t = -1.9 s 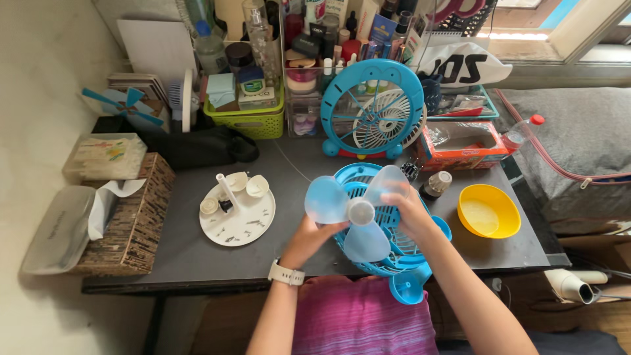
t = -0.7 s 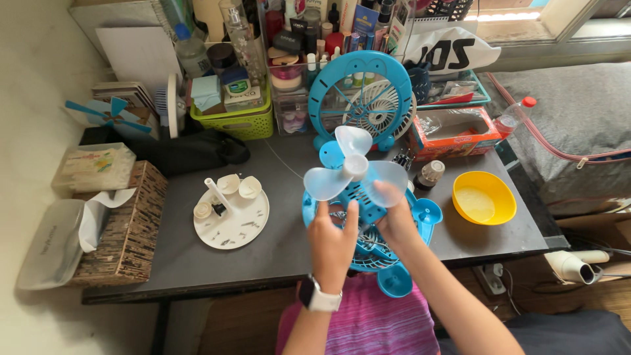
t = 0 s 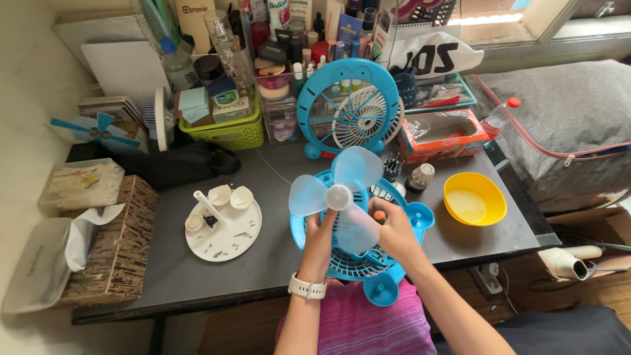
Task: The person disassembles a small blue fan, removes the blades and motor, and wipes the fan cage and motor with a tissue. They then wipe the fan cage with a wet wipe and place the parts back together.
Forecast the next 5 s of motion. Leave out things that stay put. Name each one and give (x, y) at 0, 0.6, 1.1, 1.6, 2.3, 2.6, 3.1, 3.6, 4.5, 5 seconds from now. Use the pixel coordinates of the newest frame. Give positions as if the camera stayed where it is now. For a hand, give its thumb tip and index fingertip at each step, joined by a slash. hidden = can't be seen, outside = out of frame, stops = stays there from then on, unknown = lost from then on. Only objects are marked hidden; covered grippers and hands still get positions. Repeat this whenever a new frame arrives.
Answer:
translucent fan blades with blue motor housing: (340, 200) (343, 192) (343, 187) (334, 193) (330, 200) stops
screwdriver with orange-tipped dark handle: (379, 217) (418, 209) (350, 234) (361, 229) (411, 189) (413, 182) (386, 168) (351, 176) (340, 178) (346, 188)
left hand: (335, 206)/(336, 194) (337, 210)/(340, 202) (343, 209)/(344, 209) (338, 214)/(338, 207) (332, 220)/(333, 209) (330, 220)/(334, 211) (324, 221)/(328, 213) (324, 222)/(329, 217) stops
right hand: (353, 214)/(363, 221) (385, 207)/(379, 194) (328, 226)/(334, 227) (341, 233)/(353, 240) (375, 193)/(375, 171) (384, 185)/(387, 162) (368, 183)/(377, 175) (336, 195)/(351, 181) (341, 197)/(329, 173) (347, 192)/(333, 183)

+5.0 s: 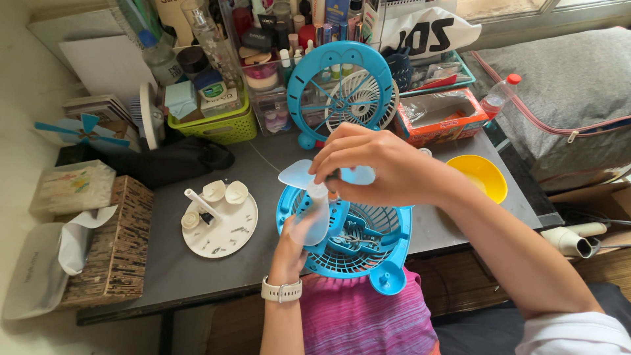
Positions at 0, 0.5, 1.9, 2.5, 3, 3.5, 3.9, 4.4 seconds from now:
translucent fan blades with blue motor housing: (317, 195) (318, 195) (308, 189) (308, 184) (322, 189) (325, 195) (316, 223) (324, 223)
screwdriver with orange-tipped dark handle: (331, 184) (330, 185) (416, 130) (363, 219) (362, 237) (372, 225) (372, 218) (372, 220)
left hand: (314, 214)/(321, 211) (315, 214)/(323, 212) (307, 208)/(319, 203) (305, 201)/(313, 198) (319, 207)/(314, 188) (299, 201)/(305, 190) (298, 212)/(306, 210) (310, 221)/(309, 214)
right hand: (333, 189)/(316, 181) (333, 183)/(322, 175) (404, 106)/(394, 98) (336, 210)/(334, 207) (345, 199)/(339, 199) (347, 194)/(343, 196) (350, 205)/(349, 210) (352, 206)/(356, 208)

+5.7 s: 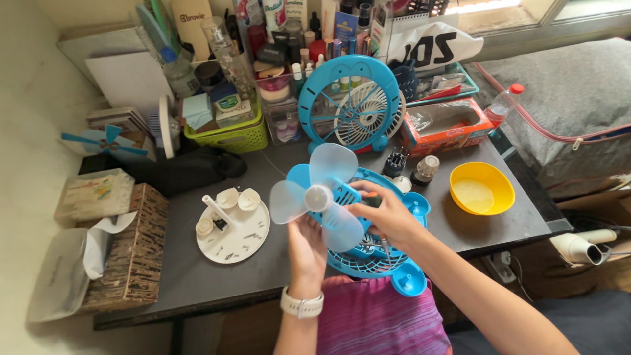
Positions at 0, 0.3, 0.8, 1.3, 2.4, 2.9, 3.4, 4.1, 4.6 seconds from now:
translucent fan blades with blue motor housing: (320, 198) (330, 202) (352, 211) (351, 222) (348, 222) (355, 221) (358, 213) (361, 213) (363, 213)
blue rear fan cage with round feet: (365, 227) (364, 223) (371, 215) (366, 213) (365, 211) (364, 202) (357, 198) (363, 196) (363, 196)
screwdriver with orange-tipped dark handle: (376, 212) (381, 190) (391, 200) (408, 194) (403, 198) (402, 193) (456, 163) (398, 198) (409, 189)
left hand: (293, 209)/(313, 201) (318, 244)/(301, 225) (314, 234)/(308, 238) (356, 232)/(360, 230) (321, 246)/(288, 202) (352, 237)/(354, 200) (351, 230)/(349, 199) (354, 231)/(354, 199) (357, 229)/(355, 198)
right hand: (348, 211)/(344, 195) (352, 210)/(351, 185) (375, 219)/(359, 191) (375, 228)/(361, 205) (376, 231)/(359, 218) (381, 226)/(362, 222) (432, 160)/(427, 159) (375, 196)/(384, 200) (385, 186)/(385, 192)

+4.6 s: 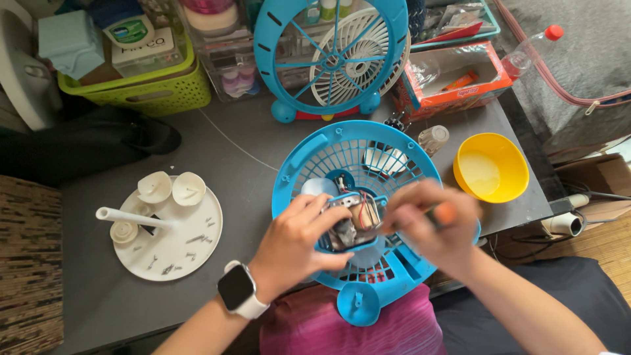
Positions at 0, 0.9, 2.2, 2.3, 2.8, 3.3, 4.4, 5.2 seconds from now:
translucent fan blades with blue motor housing: (352, 224) (345, 187) (365, 189) (366, 184) (367, 197) (332, 119) stops
blue rear fan cage with round feet: (359, 210) (363, 211) (353, 206) (351, 206) (349, 223) (349, 173) stops
screwdriver with orange-tipped dark handle: (439, 215) (338, 240) (508, 296) (500, 302) (246, 217) (167, 211) (284, 262) (180, 204)
left hand: (348, 257)/(346, 214) (337, 180)/(327, 171) (386, 218)/(359, 192) (384, 210)/(356, 183) (378, 197)/(362, 170) (146, 267)/(142, 265) (144, 268)/(131, 267) (135, 307)/(125, 302)
right hand: (401, 207)/(397, 213) (338, 250)/(331, 239) (463, 290)/(462, 271) (455, 293)/(452, 276) (227, 250)/(220, 225) (170, 223)/(175, 208) (296, 259)/(294, 257) (175, 216)/(191, 210)

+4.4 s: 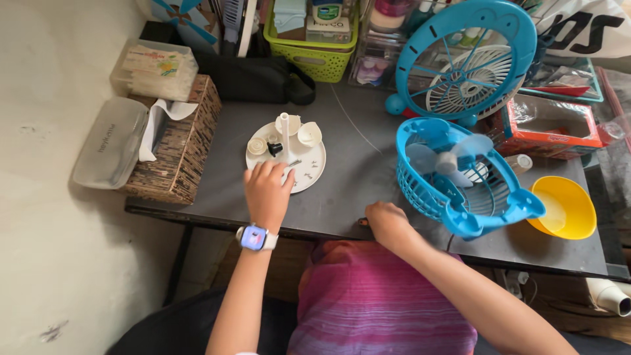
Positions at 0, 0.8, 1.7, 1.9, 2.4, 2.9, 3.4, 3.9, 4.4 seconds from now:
translucent fan blades with blue motor housing: (448, 163) (448, 163) (448, 163) (448, 163) (448, 163) (468, 160) (443, 157) (453, 153) (445, 154)
blue rear fan cage with round feet: (457, 177) (457, 177) (457, 177) (457, 177) (457, 177) (436, 176) (404, 178) (410, 172) (401, 172)
screwdriver with orange-tipped dark handle: (365, 222) (314, 145) (496, 224) (507, 240) (534, 165) (456, 262) (596, 245) (546, 162) (596, 210)
yellow plastic bowl: (563, 207) (563, 207) (563, 207) (563, 207) (563, 207) (563, 207) (563, 207) (563, 207) (588, 210)
small dark bottle with clear cap: (519, 164) (519, 164) (519, 164) (519, 164) (519, 164) (519, 164) (519, 164) (521, 181) (512, 210)
left hand: (293, 171)/(286, 167) (284, 191)/(279, 185) (313, 169)/(313, 169) (311, 164)/(313, 164) (379, 141)/(375, 151) (383, 179)/(382, 184) (350, 180)/(355, 170) (355, 162)/(353, 166) (346, 162)/(348, 160)
right hand: (376, 224)/(374, 221) (308, 153)/(319, 153) (469, 228)/(471, 224) (482, 244)/(480, 241) (517, 176)/(522, 154) (446, 257)/(450, 244) (578, 230)/(580, 229) (530, 170)/(546, 165) (578, 204)/(595, 206)

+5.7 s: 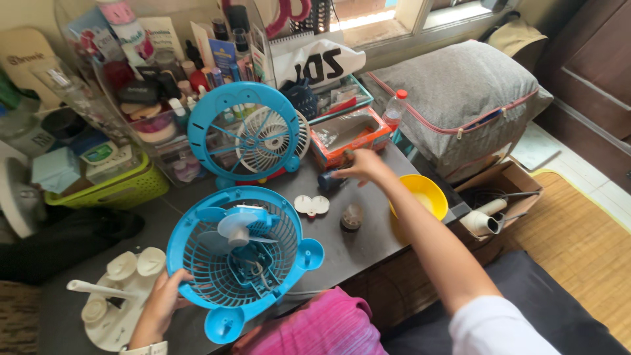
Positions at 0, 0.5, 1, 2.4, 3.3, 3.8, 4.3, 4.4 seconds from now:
translucent fan blades with blue motor housing: (238, 231) (238, 233) (236, 232) (225, 237) (225, 237) (228, 234) stops
blue rear fan cage with round feet: (237, 250) (236, 252) (233, 253) (211, 270) (216, 261) (222, 255) stops
screwdriver with orange-tipped dark handle: (348, 158) (330, 161) (339, 164) hidden (362, 143) (348, 156) (342, 159) (341, 152)
dark blue screwdriver bit holder: (330, 181) (331, 178) (327, 182) (324, 179) (347, 176) stops
left hand: (184, 273)/(190, 274) (186, 275)/(192, 272) (183, 272)/(190, 275) (187, 266)/(175, 259) (176, 273)/(180, 270) (179, 271)/(183, 266) stops
right hand: (333, 178)/(343, 164) (317, 179)/(330, 157) (325, 180)/(339, 160) (321, 177)/(331, 175) (360, 154)/(366, 148) (351, 163)/(354, 156) (345, 170)/(340, 158) (344, 167)/(337, 153)

